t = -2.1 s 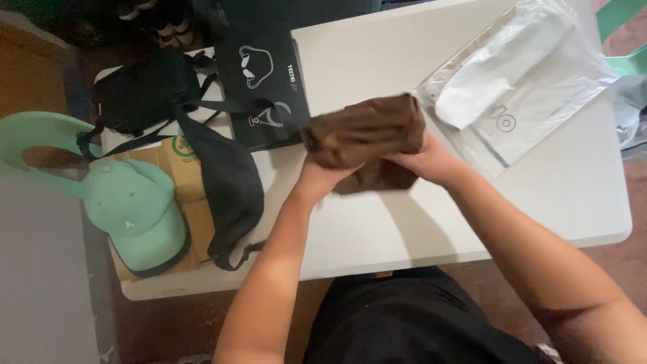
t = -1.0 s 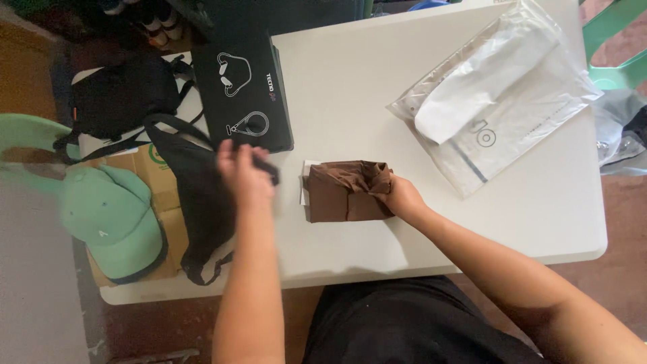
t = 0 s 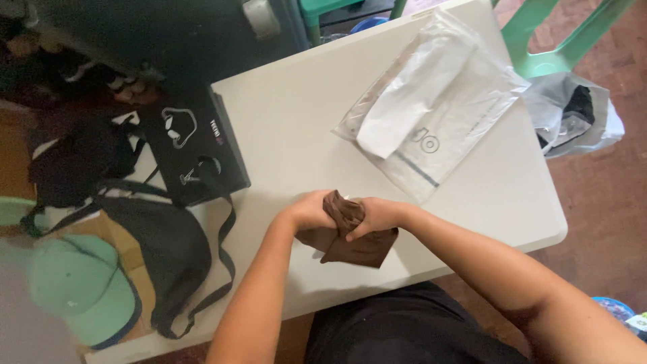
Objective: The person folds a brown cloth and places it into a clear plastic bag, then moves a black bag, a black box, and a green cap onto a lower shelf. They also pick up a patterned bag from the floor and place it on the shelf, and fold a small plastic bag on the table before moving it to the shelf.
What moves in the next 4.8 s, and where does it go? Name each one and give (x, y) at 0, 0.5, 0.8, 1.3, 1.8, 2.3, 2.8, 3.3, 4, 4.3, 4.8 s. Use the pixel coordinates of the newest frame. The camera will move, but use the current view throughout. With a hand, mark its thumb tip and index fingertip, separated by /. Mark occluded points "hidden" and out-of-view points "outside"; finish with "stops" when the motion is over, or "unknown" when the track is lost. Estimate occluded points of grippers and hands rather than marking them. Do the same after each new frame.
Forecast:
brown folded cloth: (349, 233) (443, 185) (510, 152) (477, 120) (458, 139) (466, 129) stops
clear plastic zip bag: (433, 106) (396, 111) (364, 137) (318, 143) (336, 137) (337, 132) (337, 134) (362, 156) (349, 173) (328, 172) (320, 126)
left hand: (340, 226)/(340, 209) (353, 156)/(309, 149) (290, 157)/(278, 137) (377, 185)/(361, 164) (377, 171)/(375, 161) (377, 173)/(378, 149) (385, 190)/(402, 157) (322, 165)/(301, 154) (304, 140)/(293, 138) (294, 129)/(290, 131) (399, 196)/(377, 145)
right hand: (353, 245)/(344, 209) (443, 206)/(438, 185) (506, 172)/(498, 158) (471, 141)/(472, 123) (453, 149)/(446, 141) (384, 166)/(390, 156) (386, 191)/(367, 178) (398, 168)/(391, 169) (369, 186)/(348, 183) (355, 196)/(344, 188) (366, 127)/(343, 128)

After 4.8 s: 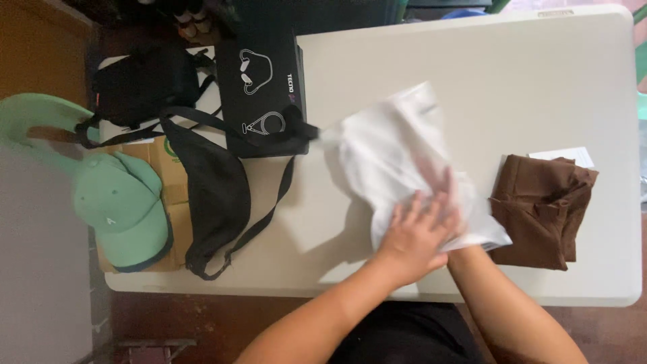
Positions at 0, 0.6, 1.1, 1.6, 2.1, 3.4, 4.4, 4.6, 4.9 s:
clear plastic zip bag: (409, 172) (394, 150) (383, 158) (392, 158) (374, 142) (406, 168) (393, 158) (381, 160) (372, 167)
left hand: (458, 260)/(453, 198) (402, 206)/(398, 193) (337, 159)/(332, 153) (329, 150)/(322, 127) (328, 132)/(319, 110) (361, 199)/(327, 181) (419, 266)/(412, 251) (413, 244)/(397, 211) (406, 232)/(399, 205)
right hand: (445, 171)/(418, 159) (380, 157)/(391, 141) (356, 158)/(369, 136) (381, 184)/(389, 160) (357, 183)/(364, 150) (403, 201)/(408, 182) (404, 217)/(401, 205) (402, 217)/(399, 207) (389, 216)/(387, 205)

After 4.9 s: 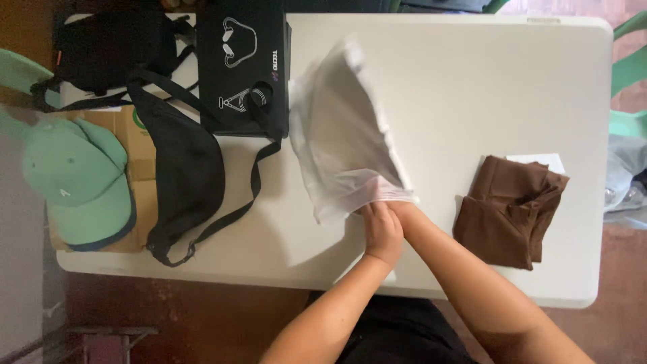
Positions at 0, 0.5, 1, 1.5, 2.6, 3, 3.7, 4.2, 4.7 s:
brown folded cloth: (510, 210) (510, 210) (510, 210) (510, 210) (530, 215) (456, 246) (443, 216) (407, 162) (350, 114)
clear plastic zip bag: (349, 140) (375, 133) (350, 142) (377, 135) (378, 137) (382, 140) (405, 134) (382, 129) (385, 128)
left hand: (391, 209)/(382, 181) (398, 187)/(391, 166) (389, 225)/(400, 201) (419, 231)/(434, 206) (393, 214)/(404, 204) (390, 216)/(407, 194) (417, 228)/(454, 208) (400, 221)/(407, 201) (379, 258)/(405, 217)
right hand: (367, 191)/(364, 179) (394, 162)/(392, 158) (354, 147)/(354, 143) (335, 153)/(335, 149) (508, 206)/(522, 194) (429, 229)/(435, 208) (441, 167)/(422, 165) (409, 133)/(385, 120) (364, 138)/(358, 124)

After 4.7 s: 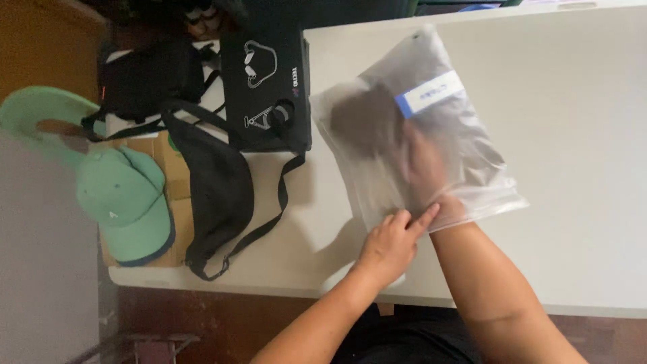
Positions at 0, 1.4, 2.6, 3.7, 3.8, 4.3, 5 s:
brown folded cloth: (384, 119) (422, 155) stops
clear plastic zip bag: (414, 131) (434, 168) (452, 193) (452, 193) (452, 193) (452, 193) (424, 177)
black waist bag: (219, 190) (219, 190) (325, 182) (348, 189) (339, 190) (301, 188) (301, 188)
green cap stacked on navy cap: (124, 204) (124, 204) (124, 204) (181, 206) (162, 203) (435, 143) (546, 164)
left hand: (408, 242)/(431, 203) (409, 254)/(410, 249) (321, 223)/(319, 208) (205, 202)/(161, 202) (195, 202)/(146, 196) (406, 190)/(365, 133) (414, 203)/(402, 193)
right hand: (398, 147)/(393, 136) (429, 252)/(419, 247) (319, 203)/(339, 162) (350, 195)/(354, 168) (341, 196)/(342, 173) (483, 165)/(480, 138) (574, 188)/(587, 177)

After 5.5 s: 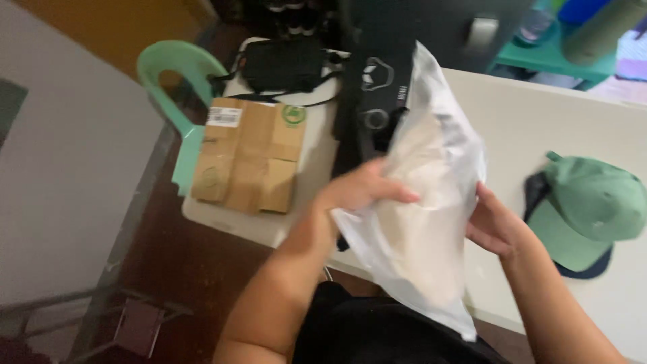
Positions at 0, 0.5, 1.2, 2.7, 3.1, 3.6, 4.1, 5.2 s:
brown folded cloth: (336, 126) (293, 110) (278, 138) outside outside outside stops
clear plastic zip bag: (425, 197) (298, 155) (289, 176) outside outside outside outside outside
black waist bag: (350, 162) (350, 162) (350, 162) hidden hidden hidden hidden (313, 265)
flat brown cardboard box: (250, 155) (276, 137) (300, 121) hidden hidden hidden hidden hidden
left hand: (410, 195)/(421, 163) (265, 182)/(244, 156) (253, 174)/(236, 181) outside outside outside outside (317, 259)/(314, 244)
right hand: (476, 181)/(444, 183) (331, 135)/(338, 117) (318, 153)/(335, 161) outside outside outside outside (341, 270)/(364, 257)

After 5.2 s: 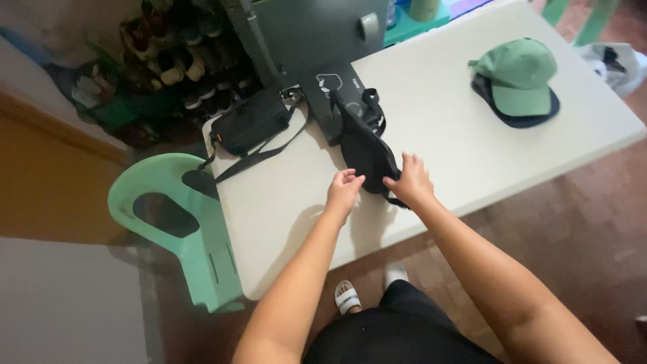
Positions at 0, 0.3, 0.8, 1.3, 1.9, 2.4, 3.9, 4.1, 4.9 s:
black waist bag: (366, 152) (360, 155) (324, 150) (312, 149) (225, 322) outside outside stops
black rectangular shoulder bag: (251, 121) (251, 121) (304, 72) (309, 95) (243, 250) outside outside outside outside
left hand: (363, 177)/(353, 171) (361, 175)/(330, 165) (320, 172)/(305, 172) (318, 167)/(312, 179) (245, 324)/(237, 328) outside outside outside outside
right hand: (389, 177)/(405, 155) (368, 198)/(353, 190) (316, 51)/(317, 49) (320, 91)/(329, 82) (262, 250)/(253, 234) outside outside outside outside

